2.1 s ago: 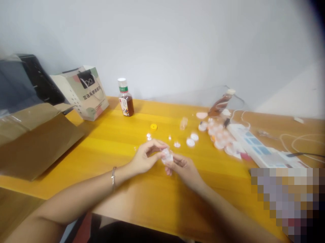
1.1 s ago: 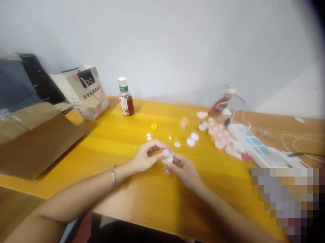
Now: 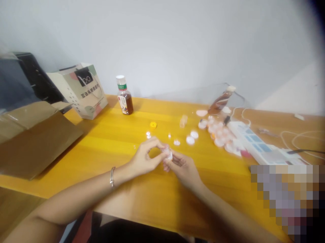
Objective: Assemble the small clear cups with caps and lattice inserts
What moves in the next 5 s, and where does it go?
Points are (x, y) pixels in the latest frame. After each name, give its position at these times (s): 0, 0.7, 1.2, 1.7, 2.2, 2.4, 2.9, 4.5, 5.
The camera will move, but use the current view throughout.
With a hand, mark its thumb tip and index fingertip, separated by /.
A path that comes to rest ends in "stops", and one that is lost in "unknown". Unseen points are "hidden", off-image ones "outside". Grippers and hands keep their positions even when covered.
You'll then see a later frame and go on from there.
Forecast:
clear cup with white cap assembly: (168, 154) (166, 151) (166, 152) (164, 153) (165, 152) (164, 156) (165, 148) (177, 145) (187, 137)
left hand: (167, 153)/(164, 151) (163, 147)/(166, 138) (163, 148)/(168, 140) (161, 144)/(167, 140) (163, 150)/(166, 144) (164, 152)/(168, 153) (166, 154)/(168, 153) (170, 170)/(171, 152) (173, 214)/(188, 202)
right hand: (164, 159)/(165, 159) (167, 156)/(165, 160) (166, 156)/(164, 161) (164, 158)/(162, 163) (164, 158)/(163, 163) (163, 159)/(162, 166) (166, 156)/(162, 159) (175, 147)/(175, 144) unknown

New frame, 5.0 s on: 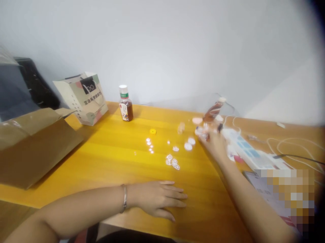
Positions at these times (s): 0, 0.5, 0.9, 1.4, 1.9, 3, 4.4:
clear cup with white cap assembly: (185, 143) (194, 136) (199, 131) stops
orange plastic disc: (153, 131) (153, 131) (153, 131) (153, 131) (153, 131) (153, 131) (160, 163)
small white disc: (149, 143) (149, 143) (149, 143) (149, 143) hidden (161, 164) (161, 164)
left hand: (175, 220)/(189, 207) (173, 204)/(183, 197) (149, 142)/(153, 141) (150, 142)/(151, 142) (162, 166)/(161, 166) (150, 134)/(150, 129) (146, 150)/(148, 149)

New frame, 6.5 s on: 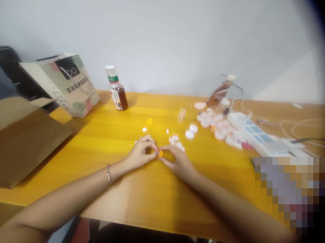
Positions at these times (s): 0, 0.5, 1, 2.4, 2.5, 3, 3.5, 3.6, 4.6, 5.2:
left hand: (158, 153)/(158, 153) (158, 153)/(157, 154) (158, 153)/(158, 153) (154, 157)/(161, 155) (154, 157)/(161, 154) (153, 158)/(160, 154) (153, 160)/(160, 156) (154, 160)/(159, 157) (158, 155)/(161, 153) (148, 140)/(151, 140)

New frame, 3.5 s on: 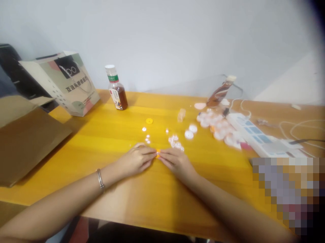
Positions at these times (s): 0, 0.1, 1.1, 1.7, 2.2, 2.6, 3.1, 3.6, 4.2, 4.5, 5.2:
tiny white gear: (147, 140) (147, 140) hidden hidden hidden (144, 144) hidden hidden (160, 153) (159, 154) (159, 157)
left hand: (153, 159)/(159, 156) (154, 160)/(159, 157) (157, 155)/(160, 153) (148, 140)/(150, 140) (147, 143)/(146, 143) (146, 145)/(147, 144) (144, 143)/(146, 144) (155, 154)/(160, 153) (152, 160)/(160, 155) stops
right hand: (161, 157)/(157, 156) (161, 158)/(157, 156) (160, 156)/(159, 148) (161, 154)/(160, 146) (161, 156)/(159, 146) (160, 157)/(158, 146) (160, 156)/(159, 145) (159, 160)/(157, 149) (162, 160)/(159, 150) (162, 161)/(161, 148) (161, 162)/(160, 156)

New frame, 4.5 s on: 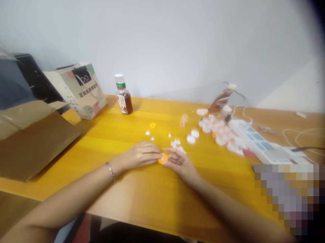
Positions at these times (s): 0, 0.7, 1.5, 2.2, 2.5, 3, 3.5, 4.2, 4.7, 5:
tiny white gear: hidden hidden (150, 148) (164, 155) (164, 156) (164, 156) (164, 157) (167, 156) hidden hidden
left hand: (156, 161)/(164, 158) (155, 161)/(163, 159) (150, 148)/(150, 148) (159, 161)/(163, 159) (158, 160)/(164, 159) (159, 153)/(161, 150) (163, 159)/(162, 155) (162, 156)/(164, 146) (193, 145)/(194, 139) (190, 137)/(190, 132)
right hand: (165, 163)/(164, 152) (164, 165)/(162, 159) (164, 161)/(162, 150) (165, 161)/(164, 150) (165, 160)/(164, 150) (165, 160)/(164, 150) (164, 159)/(163, 153) (166, 161)/(165, 150) (164, 165)/(163, 155) (165, 164)/(164, 154)

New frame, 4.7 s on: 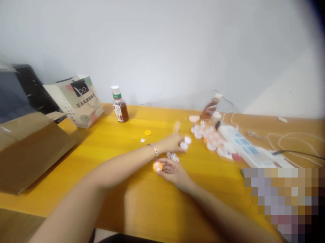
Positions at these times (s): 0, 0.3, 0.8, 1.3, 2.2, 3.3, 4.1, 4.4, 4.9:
orange plastic disc: (157, 167) (158, 165) (164, 158) (163, 160) (160, 163) hidden hidden hidden hidden
round white cap: (184, 145) (182, 140) (155, 156) (158, 159) (158, 162) (157, 166) (155, 168) stops
white lattice insert: (176, 159) (176, 159) (176, 159) (176, 159) (176, 159) hidden (176, 159) (169, 156) (164, 155)
left hand: (186, 151)/(186, 145) (181, 143)/(182, 138) (154, 155)/(158, 151) (159, 160)/(160, 155) (161, 165)/(162, 161) (158, 172)/(160, 165) (158, 174)/(160, 160) (156, 166)/(158, 157) (148, 152)/(151, 149)
right hand: (158, 172)/(157, 162) (159, 171)/(158, 160) (162, 163)/(164, 153) (161, 165)/(162, 156) (160, 167)/(158, 158) (161, 166)/(164, 159) (173, 159)/(176, 151) (167, 160)/(168, 155) (167, 159)/(166, 157)

